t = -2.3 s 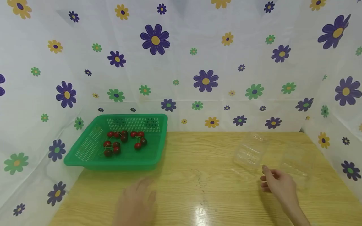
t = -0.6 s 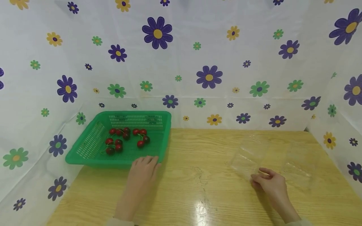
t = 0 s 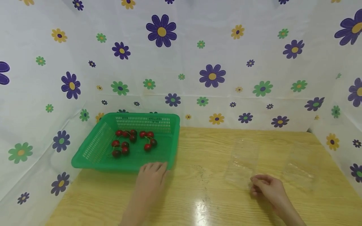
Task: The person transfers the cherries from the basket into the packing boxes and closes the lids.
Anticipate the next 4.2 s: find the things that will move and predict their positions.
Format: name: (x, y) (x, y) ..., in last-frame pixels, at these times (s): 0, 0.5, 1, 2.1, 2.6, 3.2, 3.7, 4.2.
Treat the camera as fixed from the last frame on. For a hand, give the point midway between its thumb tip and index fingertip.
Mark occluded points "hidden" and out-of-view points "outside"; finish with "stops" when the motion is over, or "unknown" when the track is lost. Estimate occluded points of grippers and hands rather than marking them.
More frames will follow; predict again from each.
green plastic basket: (130, 142) (135, 146) (139, 150) (142, 154) stops
clear plastic clamshell box: (242, 165) (238, 168) (233, 171) (230, 173) stops
pair of red cherries: (150, 145) (155, 149) (159, 152) (164, 154) stops
pair of red cherries: (125, 148) (129, 152) (133, 156) (137, 159) stops
left hand: (164, 164) (171, 169) (176, 175) (179, 174) (173, 166) (159, 144) (155, 138) (157, 143)
right hand: (243, 175) (238, 180) (234, 184) (234, 185) (235, 186) (234, 186) stops

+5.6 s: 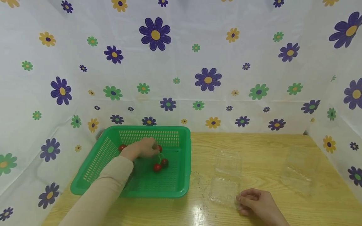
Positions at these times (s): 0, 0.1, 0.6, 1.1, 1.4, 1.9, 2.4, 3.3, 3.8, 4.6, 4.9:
pair of red cherries: (161, 165) (161, 166) (160, 166) (159, 157) (162, 156) (159, 160) (160, 161) (178, 171) (189, 168) (205, 180) (212, 184)
left hand: (154, 152) (153, 152) (154, 152) (154, 149) (155, 148) (154, 151) (155, 154) (173, 162) (180, 164) (197, 174) (204, 179)

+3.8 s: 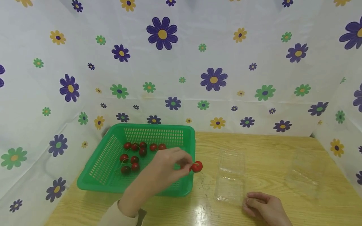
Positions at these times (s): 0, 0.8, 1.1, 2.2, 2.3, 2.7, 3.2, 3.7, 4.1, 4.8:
pair of red cherries: (194, 167) (209, 179) (216, 184) (243, 197) (242, 197) (238, 191) (239, 193) (241, 193) (240, 192) (243, 191)
left hand: (185, 163) (201, 174) (208, 178) (230, 182) (229, 181) (224, 175) (222, 180) (224, 186) (224, 190) (228, 212)

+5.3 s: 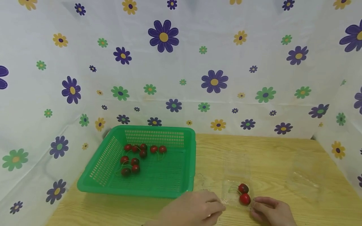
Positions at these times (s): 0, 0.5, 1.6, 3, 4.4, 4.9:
pair of red cherries: (135, 165) (135, 165) (135, 165) (135, 165) (141, 165) (143, 164)
left hand: (214, 207) (179, 177) (157, 158) (127, 158) (129, 162) (132, 161)

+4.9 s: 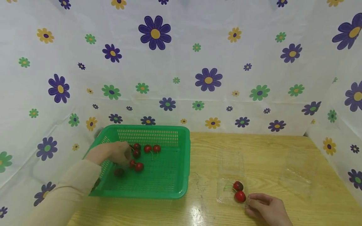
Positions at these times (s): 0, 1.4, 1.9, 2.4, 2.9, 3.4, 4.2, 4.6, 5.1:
pair of red cherries: (136, 166) (139, 169) (138, 167) (139, 163) (141, 162) (145, 163) (153, 156) (159, 157) (171, 159)
left hand: (125, 162) (131, 161) (130, 160) (129, 156) (129, 158) (132, 160) (141, 153) (147, 153) (156, 157)

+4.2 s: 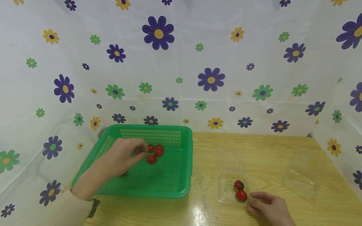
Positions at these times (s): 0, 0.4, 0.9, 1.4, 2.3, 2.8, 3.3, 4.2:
pair of red cherries: (156, 155) (162, 156) (173, 158) (182, 163) (197, 172) (214, 181) (225, 193) (230, 187)
left hand: (144, 151) (150, 152) (159, 156) (168, 161) (182, 172) (196, 178) (211, 189) (219, 190)

